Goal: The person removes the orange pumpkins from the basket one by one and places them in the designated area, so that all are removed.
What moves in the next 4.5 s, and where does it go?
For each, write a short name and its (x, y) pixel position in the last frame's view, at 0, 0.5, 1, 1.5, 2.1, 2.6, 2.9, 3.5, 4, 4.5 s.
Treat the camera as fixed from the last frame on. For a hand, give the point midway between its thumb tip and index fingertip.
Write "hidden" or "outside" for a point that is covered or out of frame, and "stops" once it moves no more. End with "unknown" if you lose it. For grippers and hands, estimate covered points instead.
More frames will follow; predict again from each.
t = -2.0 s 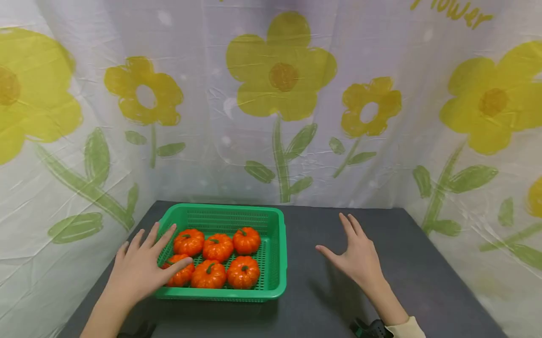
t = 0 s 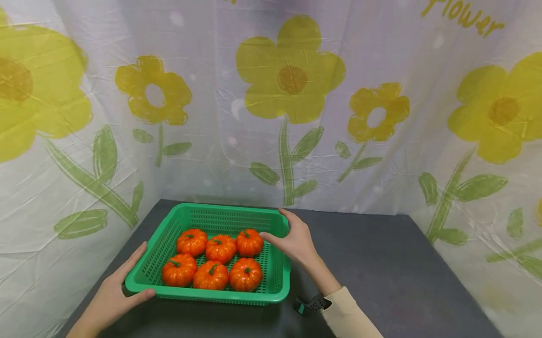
small orange pumpkin: (249, 243) (249, 243) (249, 243) (249, 243) (249, 243) (248, 242) (248, 242) (248, 232) (245, 230) (250, 231)
right hand: (265, 220) (250, 219) (241, 221) (242, 229) (245, 239) (246, 243) (246, 242) (244, 234) (242, 229) (250, 229)

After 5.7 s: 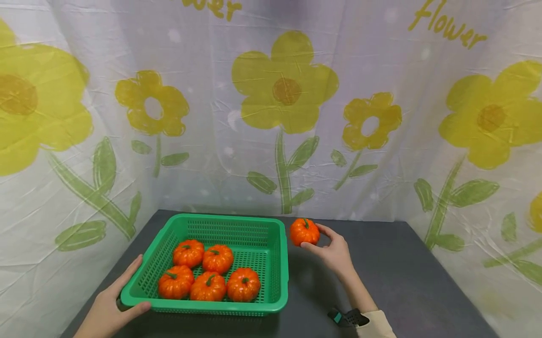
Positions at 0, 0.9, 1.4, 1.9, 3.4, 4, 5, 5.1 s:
small orange pumpkin: (304, 233) (316, 244) stops
right hand: (303, 233) (315, 243) (313, 243) (312, 243) (303, 227) (285, 224) (252, 228) (250, 228)

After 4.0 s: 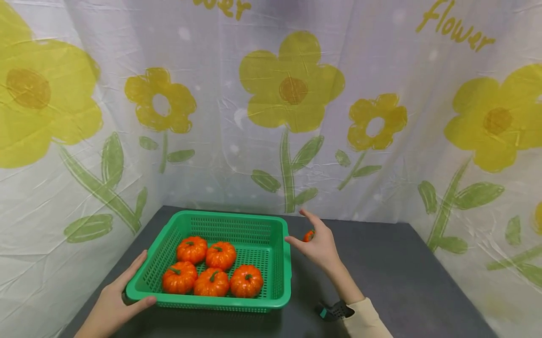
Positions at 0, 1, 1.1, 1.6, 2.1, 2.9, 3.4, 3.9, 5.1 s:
small orange pumpkin: (221, 255) (221, 255) (221, 255) (221, 255) (221, 255) (221, 255) (220, 256) (220, 256) (224, 244)
right hand: (288, 222) (256, 225) (254, 226) (243, 227) (233, 231) (221, 239) (220, 251) (219, 253) (223, 240)

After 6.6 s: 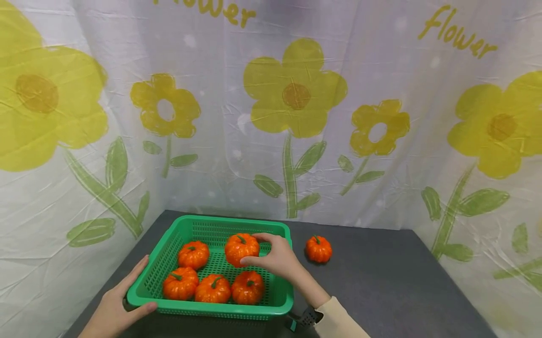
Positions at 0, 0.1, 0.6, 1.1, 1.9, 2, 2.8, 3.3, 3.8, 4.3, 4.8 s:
small orange pumpkin: (242, 250) (244, 251) (263, 251) (289, 250) (331, 234) (336, 232) (351, 246) (348, 252) stops
right hand: (241, 246) (244, 247) (262, 248) (288, 250) (330, 234) (335, 233) (349, 245) (346, 251) (345, 251) (345, 252) (349, 248)

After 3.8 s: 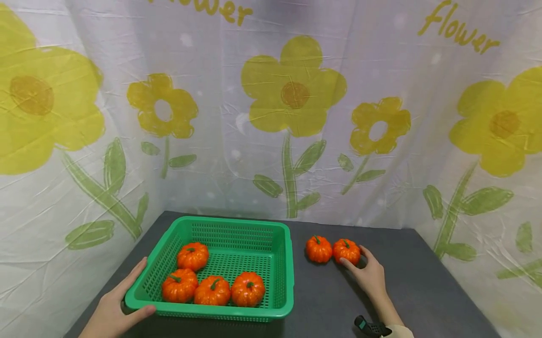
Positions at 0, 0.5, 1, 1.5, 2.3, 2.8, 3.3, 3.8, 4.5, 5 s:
right hand: (346, 251) (346, 252) (350, 248) (348, 234) (301, 224) (273, 221) (252, 213) (232, 211) (212, 215) (204, 220)

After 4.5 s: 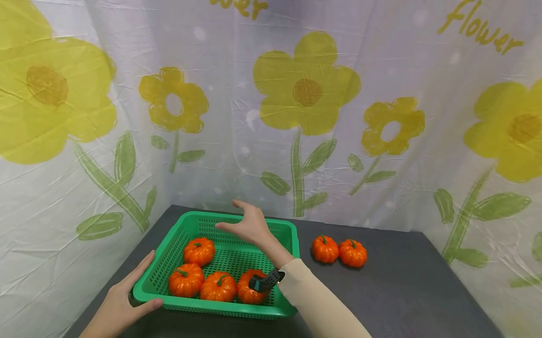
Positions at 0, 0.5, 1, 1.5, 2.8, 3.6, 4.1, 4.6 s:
small orange pumpkin: (199, 252) (199, 252) (199, 252) (199, 252) (204, 249) (209, 242) (211, 238) (223, 238)
right hand: (220, 211) (211, 216) (205, 224) (203, 236) (204, 247) (209, 240) (211, 236) (223, 237)

